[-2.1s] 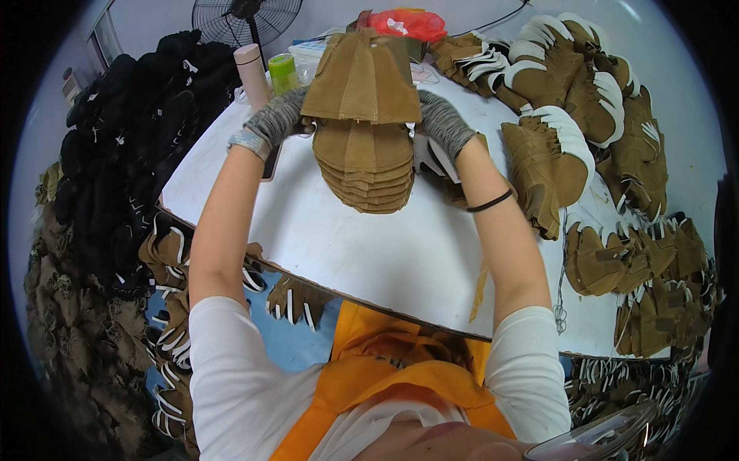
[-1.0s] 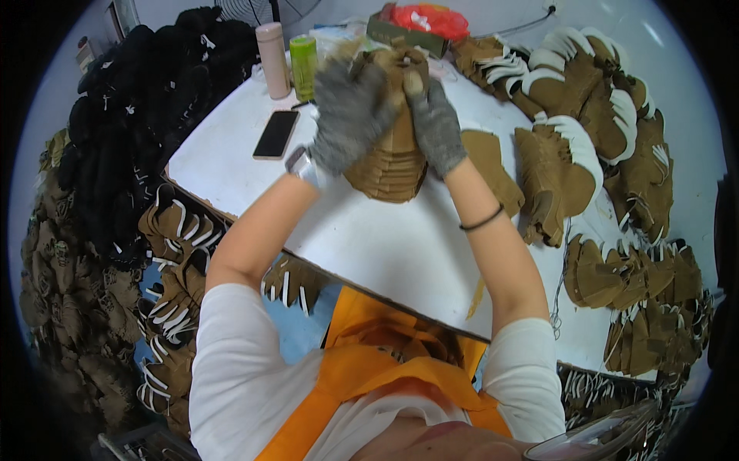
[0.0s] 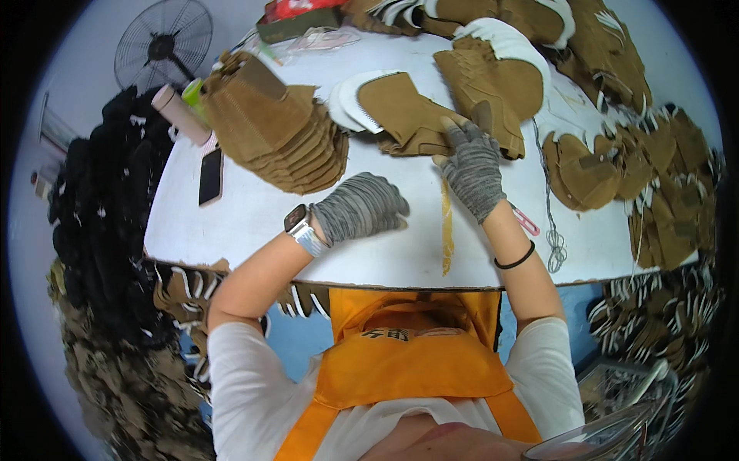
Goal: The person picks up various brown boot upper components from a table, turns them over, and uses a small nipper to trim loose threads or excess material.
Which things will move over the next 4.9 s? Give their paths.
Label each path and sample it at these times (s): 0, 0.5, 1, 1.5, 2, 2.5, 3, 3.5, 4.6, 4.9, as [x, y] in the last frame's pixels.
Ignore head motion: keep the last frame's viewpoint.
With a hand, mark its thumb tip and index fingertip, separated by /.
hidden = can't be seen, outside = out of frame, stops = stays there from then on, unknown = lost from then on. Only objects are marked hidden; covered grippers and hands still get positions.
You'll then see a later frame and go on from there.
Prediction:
brown boot upper with white toe edge: [395, 107] [412, 106] [426, 112] [433, 131] [449, 140] [534, 142] [456, 163] [448, 155] [422, 134] [407, 138]
left hand: [407, 223]/[403, 212] [409, 139]/[397, 128] [383, 123]/[383, 114] [388, 126]/[396, 119] [399, 128]/[398, 113] [374, 129]/[355, 107] [427, 178]/[451, 155] [453, 215]/[456, 173] [442, 197]/[440, 157] [428, 198]/[439, 167]
right hand: [440, 161]/[449, 121] [423, 175]/[429, 150] [468, 161]/[477, 122] [486, 128]/[483, 116] [528, 148]/[527, 136] [598, 180]/[601, 167] [506, 209]/[514, 197] [505, 213]/[517, 189] [500, 191]/[495, 175] [497, 190]/[493, 178]

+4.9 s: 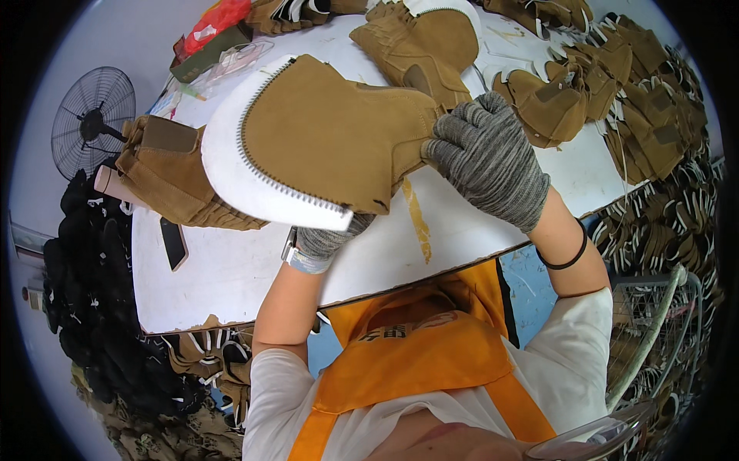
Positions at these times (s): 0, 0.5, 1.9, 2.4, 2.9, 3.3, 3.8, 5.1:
brown boot upper with white toe edge: [327, 141] [340, 134] [329, 160] [323, 170] [326, 168] [324, 168] [324, 170] [333, 176]
small pink thread nipper: hidden [475, 167] hidden [430, 148] [426, 150] [428, 150] [428, 155] [420, 154]
left hand: [379, 189]/[377, 154] [393, 187]/[371, 141] [392, 179]/[372, 141] [379, 185]/[368, 142] [386, 183]/[381, 139] [383, 186]/[375, 141] [378, 190]/[370, 145] [392, 200]/[380, 151]
right hand: [447, 160]/[438, 148] [450, 179]/[453, 140] [455, 160]/[452, 131] [428, 164]/[436, 116] [422, 172]/[434, 125] [426, 169]/[434, 122] [424, 176]/[432, 126] [413, 174]/[425, 132]

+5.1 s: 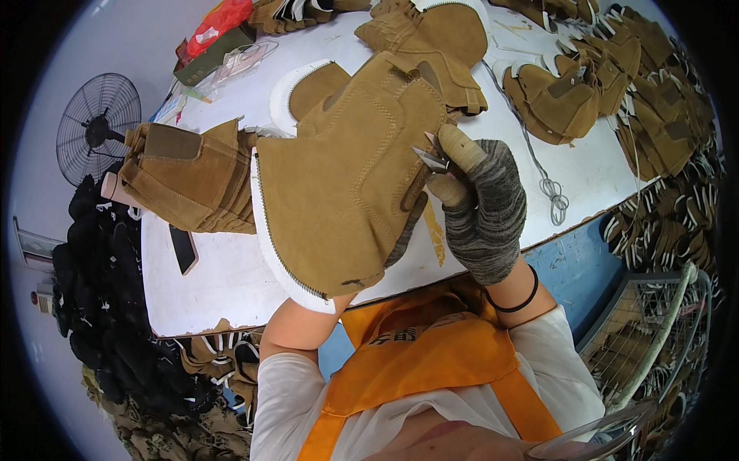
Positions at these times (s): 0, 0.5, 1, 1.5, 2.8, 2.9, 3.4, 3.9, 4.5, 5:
brown boot upper with white toe edge: [344, 179] [344, 173] [349, 171] [350, 168] [387, 160] [383, 161] [394, 107] [373, 138] [370, 157] [400, 144]
small pink thread nipper: [434, 157] [436, 164] [437, 170] [439, 159] hidden hidden hidden hidden [491, 172] [491, 172]
left hand: [405, 202]/[391, 152] [400, 196]/[387, 152] [410, 201]/[399, 152] [412, 197]/[400, 152] [432, 202]/[411, 149] [431, 204]/[411, 150] [326, 169]/[349, 127] [364, 161]/[359, 138] [306, 149]/[341, 123] [322, 142]/[355, 116]
right hand: [427, 177]/[440, 133] [423, 212]/[414, 173] [436, 192]/[447, 155] [442, 180]/[449, 150] [480, 160]/[491, 132] [483, 158]/[496, 135] [449, 204]/[455, 183] [497, 139]/[467, 139] [444, 210]/[450, 120] [488, 163]/[471, 114]

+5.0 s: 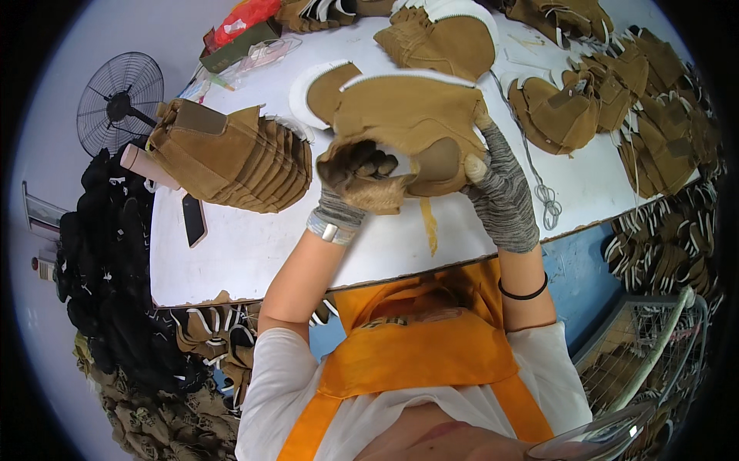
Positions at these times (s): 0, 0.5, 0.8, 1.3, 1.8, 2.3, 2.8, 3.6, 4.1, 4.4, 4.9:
brown boot upper with white toe edge: [402, 138] [382, 109] [394, 107] [415, 113] [413, 116] [349, 98] [161, 78] [207, 96] [192, 134] [208, 132] [201, 127]
brown boot upper with white toe edge: [326, 92] [326, 92] [326, 92] [326, 92] [326, 92] [326, 92] [326, 92] [326, 92] [326, 92] [326, 92] [346, 104]
left hand: [335, 132]/[366, 112] [302, 107]/[336, 87] [318, 103]/[347, 79] [342, 99]/[382, 92] [337, 114]/[380, 95] [319, 127]/[306, 83] [116, 109]/[116, 91] [143, 141]/[151, 134] [167, 130]/[158, 100] [208, 137]/[170, 106] [209, 163]/[156, 154]
right hand: [474, 156]/[468, 116] [478, 162]/[459, 148] [457, 182]/[439, 163] [456, 163]/[443, 145] [433, 184]/[496, 99] [377, 129]/[393, 93] [121, 108]/[128, 44] [188, 107]/[199, 72] [175, 117]/[177, 102] [202, 135]/[212, 84] [374, 147]/[375, 99]

